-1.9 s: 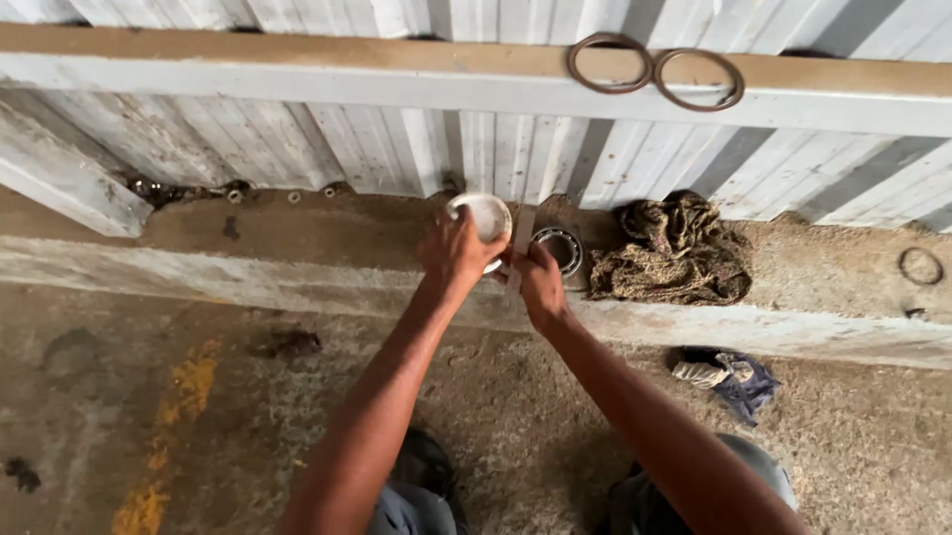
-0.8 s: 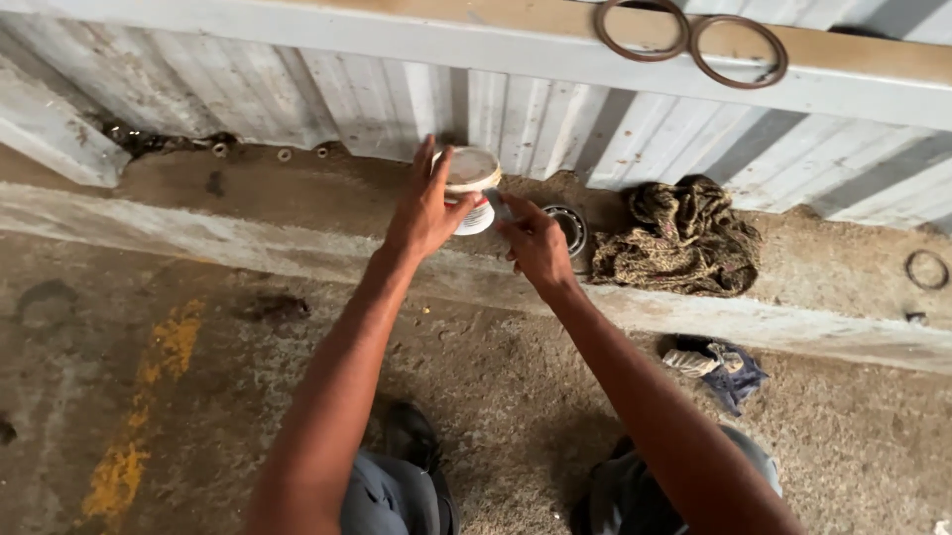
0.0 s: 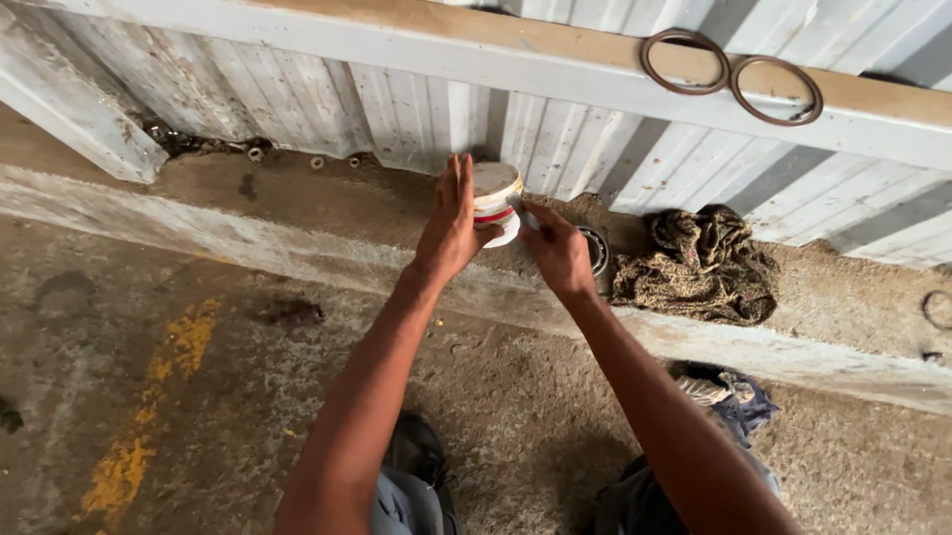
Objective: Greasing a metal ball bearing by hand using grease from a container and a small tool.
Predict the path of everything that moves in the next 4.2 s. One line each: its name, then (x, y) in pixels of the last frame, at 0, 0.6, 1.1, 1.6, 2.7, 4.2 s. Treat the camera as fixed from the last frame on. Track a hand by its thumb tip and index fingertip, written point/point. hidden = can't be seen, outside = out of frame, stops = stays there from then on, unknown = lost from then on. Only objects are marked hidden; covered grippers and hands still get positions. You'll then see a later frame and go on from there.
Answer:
round white lid: (489, 180) (488, 180) (493, 184) (495, 183) (477, 197) (470, 194)
left hand: (505, 234)/(461, 156) (503, 229)/(460, 154) (509, 232)/(465, 153) (514, 231)/(463, 150) (494, 226)/(505, 188) (483, 224)/(458, 185)
right hand: (522, 230)/(526, 202) (512, 233)/(517, 205) (525, 240)/(535, 215) (519, 240)/(526, 214) (519, 211)/(519, 213) (490, 213)/(489, 213)

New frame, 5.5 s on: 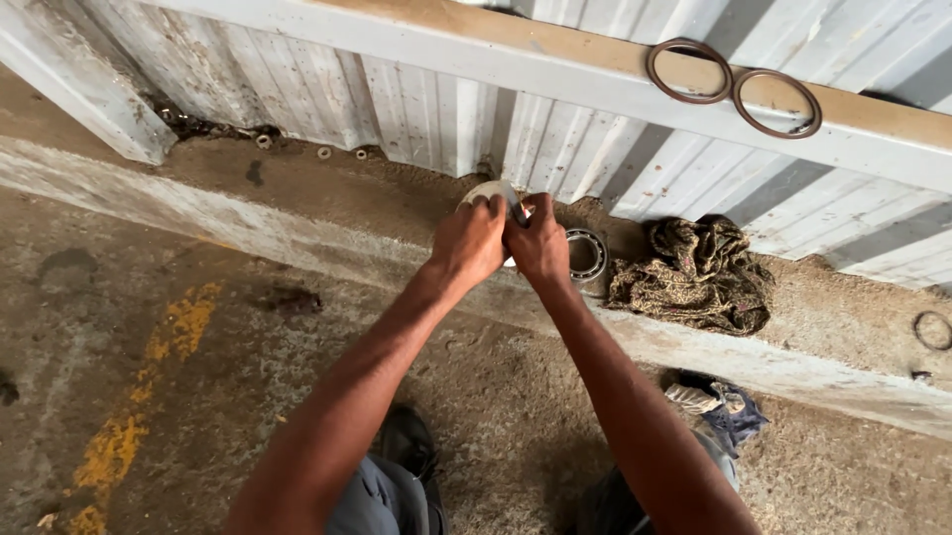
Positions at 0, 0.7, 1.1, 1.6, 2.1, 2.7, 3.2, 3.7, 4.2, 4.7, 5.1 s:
round white lid: (489, 205) (394, 176) (408, 199) stops
steel ball bearing: (582, 254) (582, 254) (582, 254) (582, 254) (586, 245) (667, 257) (595, 229) (581, 225) (581, 218) (609, 263) (599, 243)
flat metal blade: hidden hidden hidden (708, 227) (731, 225) (769, 222) (694, 219) (679, 211) (677, 229) (693, 238) (670, 272)
left hand: (490, 234)/(492, 204) (422, 206)/(406, 190) (406, 225)/(408, 200) (593, 287)/(608, 266) (592, 270)/(590, 244) (585, 244)/(620, 245) (521, 217)/(558, 206) (529, 203)/(559, 197) (528, 196)/(562, 193) (571, 228)/(601, 238) (578, 239)/(600, 217)
right hand: (509, 216)/(529, 200) (542, 219)/(541, 210) (588, 211)/(582, 203) (693, 251)/(681, 239) (734, 286)/(724, 275) (726, 254)/(703, 240) (659, 229)/(648, 237) (656, 227)/(631, 237) (702, 234)/(630, 232) (660, 242)/(634, 257) (644, 257)/(638, 294)

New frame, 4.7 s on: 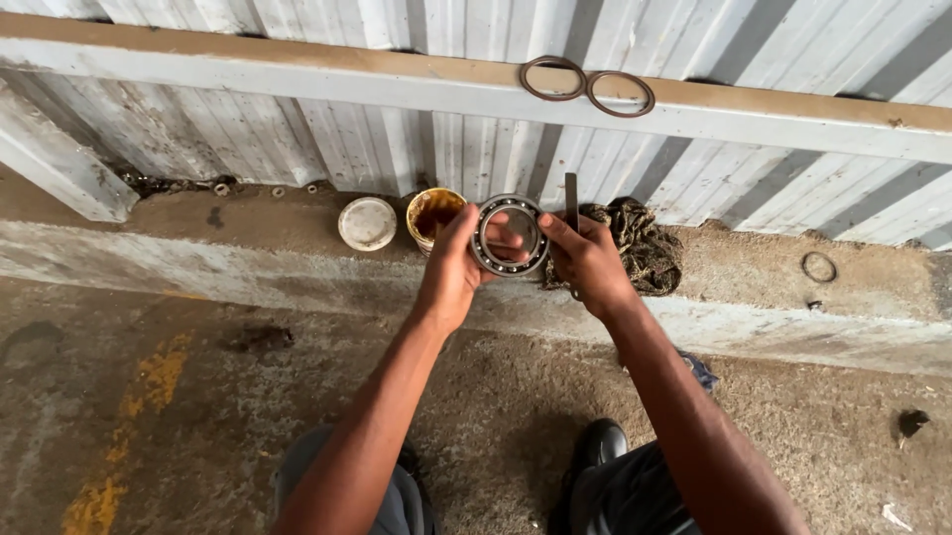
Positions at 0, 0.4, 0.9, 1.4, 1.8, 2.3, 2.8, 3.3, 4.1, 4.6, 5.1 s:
steel ball bearing: (509, 235) (496, 219) (409, 196) (406, 202) (408, 198) (407, 197) (402, 197) (411, 200) (421, 201) (491, 172) (488, 183)
flat metal blade: (571, 213) (554, 236) (510, 219) (480, 207) (468, 217) (454, 228) (475, 223) (483, 214) (498, 198) (552, 188) (582, 195)
left hand: (477, 213)/(503, 219) (486, 222)/(500, 205) (397, 186)/(399, 181) (396, 193)/(398, 188) (392, 191)/(396, 185) (398, 190)/(393, 183) (392, 192)/(389, 186) (399, 190)/(400, 185) (406, 193)/(404, 188) (483, 160)/(496, 160) (478, 163)/(484, 164)
right hand: (545, 218)/(537, 235) (533, 227)/(536, 257) (528, 253)/(526, 230) (492, 204)/(494, 207) (457, 220)/(463, 229) (457, 211)/(455, 218) (484, 218)/(476, 217) (455, 209)/(457, 221) (523, 211)/(515, 194) (584, 223)/(575, 215) (602, 226)/(582, 213)

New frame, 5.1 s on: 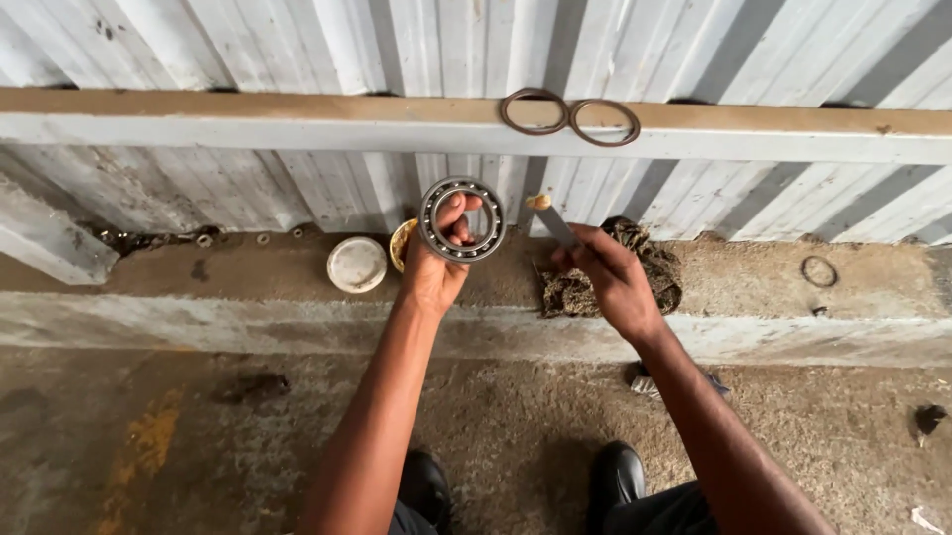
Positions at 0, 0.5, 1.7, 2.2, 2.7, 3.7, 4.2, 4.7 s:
steel ball bearing: (463, 220) (462, 221) (469, 227) (481, 232) (466, 228) (482, 236) (454, 224) (394, 220)
flat metal blade: (558, 226) (532, 224) (522, 243) (538, 240) (540, 252) (557, 222) (546, 227) hidden
left hand: (451, 202)/(457, 203) (452, 204)/(458, 201) (465, 210)/(475, 208) (479, 219)/(489, 211) (464, 212)/(471, 207) (485, 219)/(491, 219) (457, 208)/(463, 206) (380, 209)/(384, 208)
right hand: (581, 255)/(560, 243) (564, 253)/(547, 231) (566, 264)/(545, 246) (570, 258)/(554, 241) (575, 280)/(554, 271) (595, 249)/(580, 238) (583, 250)/(572, 244) (467, 239)/(468, 243)

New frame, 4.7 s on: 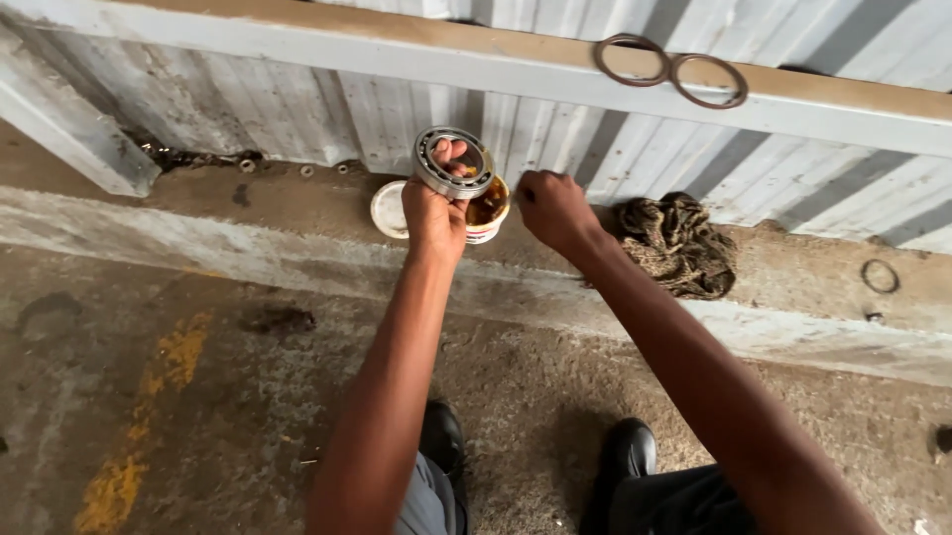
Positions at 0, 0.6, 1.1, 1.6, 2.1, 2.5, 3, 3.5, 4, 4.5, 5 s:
steel ball bearing: (454, 162) (447, 165) (465, 163) (505, 193) (507, 191) (502, 190) (507, 190) (503, 179) (488, 174) (473, 169) (435, 167)
flat metal blade: hidden hidden (589, 158) (597, 179) (571, 189) (604, 182) (578, 199) (580, 195) (553, 195) (586, 207) (501, 208)
left hand: (441, 148)/(444, 148) (433, 151)/(438, 150) (454, 143)/(455, 143) (506, 170)/(506, 173) (508, 169)/(509, 167) (508, 167)/(509, 166) (515, 169)/(515, 175) (507, 157)/(505, 164) (476, 152)/(478, 158) (463, 151)/(464, 158) (423, 154)/(419, 158)
right hand: (525, 193)/(525, 198) (477, 199)/(491, 201) (627, 183)/(619, 182) (633, 223)/(617, 205) (624, 214)/(597, 193) (667, 199)/(634, 186) (641, 220)/(606, 201) (622, 235)/(601, 215) (592, 233)/(577, 212) (636, 217)/(615, 207) (527, 193)/(521, 189)

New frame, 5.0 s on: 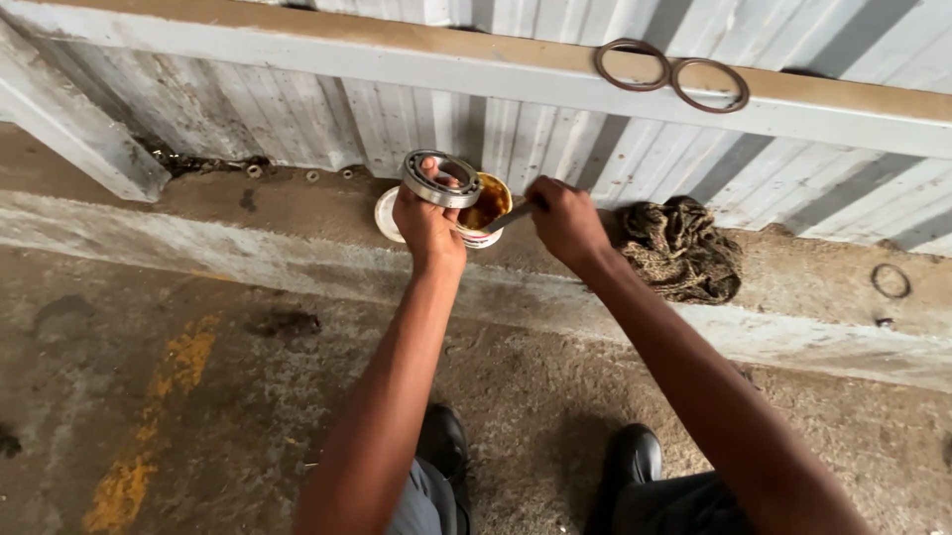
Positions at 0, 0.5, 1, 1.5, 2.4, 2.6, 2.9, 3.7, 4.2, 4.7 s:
steel ball bearing: (442, 177) (447, 179) (448, 174) (478, 178) (490, 178) (508, 186) (519, 192) (518, 190) (554, 216) (547, 199)
flat metal blade: (509, 217) (505, 204) (501, 191) (602, 192) (573, 215) (591, 206) (576, 222) (603, 238) (651, 186) (642, 185)
left hand: (430, 164)/(426, 168) (435, 163)/(429, 167) (435, 158)/(432, 163) (464, 161)/(468, 166) (476, 157)/(480, 164) (500, 166)/(506, 170) (523, 177)/(523, 175) (518, 174)/(520, 173) (539, 179)/(557, 192) (527, 175)/(541, 182)
right hand: (534, 203)/(529, 198) (498, 194)/(499, 198) (520, 178)/(515, 174) (621, 246)/(612, 215) (626, 239)/(607, 220) (635, 236)/(619, 219) (621, 250)/(605, 231) (650, 257)/(624, 246) (674, 216)/(657, 207) (670, 216)/(649, 202)

